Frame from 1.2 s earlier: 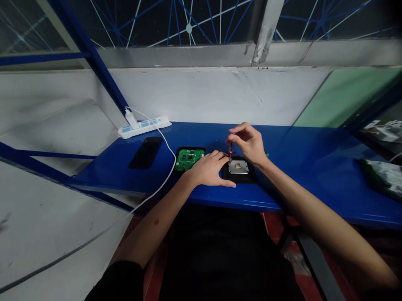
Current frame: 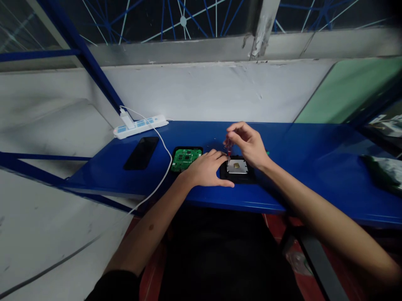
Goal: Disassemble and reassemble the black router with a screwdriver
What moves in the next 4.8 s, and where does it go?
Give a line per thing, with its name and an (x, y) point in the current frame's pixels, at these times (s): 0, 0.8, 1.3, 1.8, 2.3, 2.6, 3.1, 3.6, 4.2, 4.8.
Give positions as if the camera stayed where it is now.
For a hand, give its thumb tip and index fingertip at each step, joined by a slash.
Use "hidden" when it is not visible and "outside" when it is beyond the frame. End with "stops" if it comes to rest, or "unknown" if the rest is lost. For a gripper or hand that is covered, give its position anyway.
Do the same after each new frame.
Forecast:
right hand: (230, 134)/(228, 132) (234, 132)/(226, 128) (233, 131)/(225, 129) (233, 132)/(225, 128) (230, 137)/(234, 134) (237, 128)/(228, 130) stops

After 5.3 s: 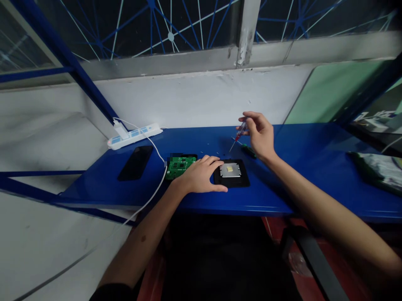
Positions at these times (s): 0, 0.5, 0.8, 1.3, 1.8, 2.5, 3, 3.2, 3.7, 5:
small screwdriver with red and clear blue handle: (238, 136) (242, 137) (249, 135) (249, 157) (257, 169) hidden hidden hidden hidden hidden
silver metal heat sink plate with yellow pad: (230, 170) (230, 170) (230, 170) (230, 170) (230, 170) (229, 169) (228, 168) (228, 159) (228, 149) (225, 144)
left hand: (228, 191)/(225, 164) (240, 163)/(236, 153) (239, 160)/(235, 155) (221, 149)/(222, 145) (220, 149)/(221, 146) (218, 149)/(220, 145) (220, 151)/(221, 147) (217, 152)/(222, 147) (225, 159)/(226, 144) (222, 153)/(224, 137)
right hand: (248, 119)/(243, 116) (253, 122)/(250, 120) (261, 117)/(258, 114) (239, 145)/(238, 141) (238, 150)/(239, 150) (230, 177)/(233, 164) (232, 176)/(231, 165) (231, 167)/(232, 157) (231, 158)/(232, 144) (231, 154)/(230, 137)

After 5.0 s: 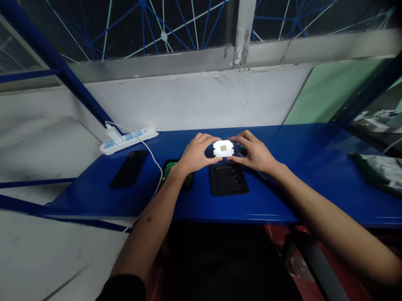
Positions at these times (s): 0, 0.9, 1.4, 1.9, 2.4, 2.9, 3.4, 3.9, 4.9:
left hand: (220, 158)/(222, 141) (225, 163)/(226, 147) (233, 162)/(228, 141) (224, 159)/(224, 141) (220, 158)/(221, 143) (220, 158)/(221, 143) (221, 159)/(222, 144) (226, 161)/(225, 144) (230, 162)/(229, 140)
right hand: (229, 159)/(228, 141) (226, 166)/(223, 145) (225, 168)/(222, 143) (227, 160)/(226, 144) (228, 159)/(227, 141) (228, 159)/(227, 141) (227, 160)/(226, 143) (225, 166)/(225, 141) (223, 162)/(224, 145)

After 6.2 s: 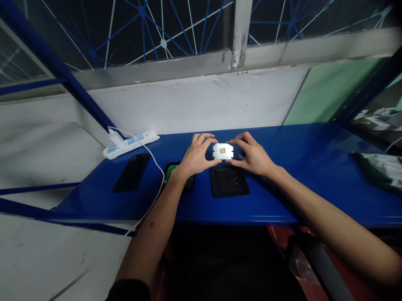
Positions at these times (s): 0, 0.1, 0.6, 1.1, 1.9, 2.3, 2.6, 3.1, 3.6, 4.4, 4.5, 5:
small screwdriver with red and clear blue handle: hidden hidden hidden (259, 172) (253, 161) (250, 155) (249, 145) (245, 145) (244, 146) (240, 147) (241, 147) (244, 145)
silver metal heat sink plate with yellow pad: (223, 151) (223, 152) (224, 153) (229, 174) stops
left hand: (220, 160)/(219, 144) (221, 161)/(220, 146) (226, 164)/(222, 150) (231, 185)/(224, 172) (231, 187)/(225, 172) (230, 187)/(225, 173) (230, 186)/(225, 173) (230, 186)/(226, 172) (215, 157)/(215, 158) (223, 165)/(223, 165) (226, 167)/(224, 166) (239, 182)/(232, 169)
right hand: (229, 160)/(227, 144) (228, 161)/(226, 145) (234, 147)/(229, 143) (235, 150)/(236, 147) (239, 158)/(235, 156) (238, 144)/(235, 138) (244, 137)/(240, 128) (242, 138)/(239, 131) (242, 138)/(241, 129) (240, 140)/(241, 130) (241, 139)/(242, 129) (244, 136)/(246, 126)

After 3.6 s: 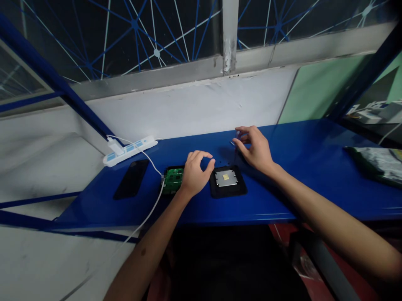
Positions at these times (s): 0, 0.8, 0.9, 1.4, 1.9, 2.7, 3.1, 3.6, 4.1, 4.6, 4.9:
small screwdriver with red and clear blue handle: (237, 147) (233, 148) (234, 148) (237, 146) (235, 149) (234, 150) (233, 152) (232, 154) stops
left hand: (212, 159)/(212, 160) (220, 167)/(220, 166) (223, 169)/(221, 167) (236, 183)/(229, 170) (236, 183)/(229, 171) (238, 187)/(231, 175) stops
right hand: (236, 139)/(235, 130) (234, 141)/(235, 131) (235, 141)/(236, 131) (238, 137)/(239, 128) (236, 140)/(237, 132) (235, 141)/(236, 132) (234, 143)/(234, 133) (233, 146)/(232, 135) (231, 147)/(229, 139) (228, 148)/(228, 140) (238, 143)/(227, 135)

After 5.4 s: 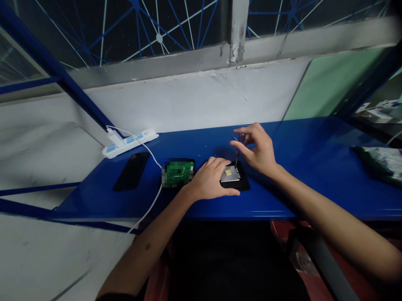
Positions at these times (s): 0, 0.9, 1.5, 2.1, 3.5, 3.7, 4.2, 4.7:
small screwdriver with red and clear blue handle: (239, 150) (237, 150) (238, 149) (237, 149) (237, 151) (238, 153) (236, 151) (232, 144)
right hand: (233, 142)/(234, 132) (236, 141)/(232, 128) (244, 138)/(233, 125) (238, 139)/(235, 124) (237, 140)/(231, 130) (237, 140)/(233, 133) (235, 144)/(229, 130) (233, 142)/(233, 132)

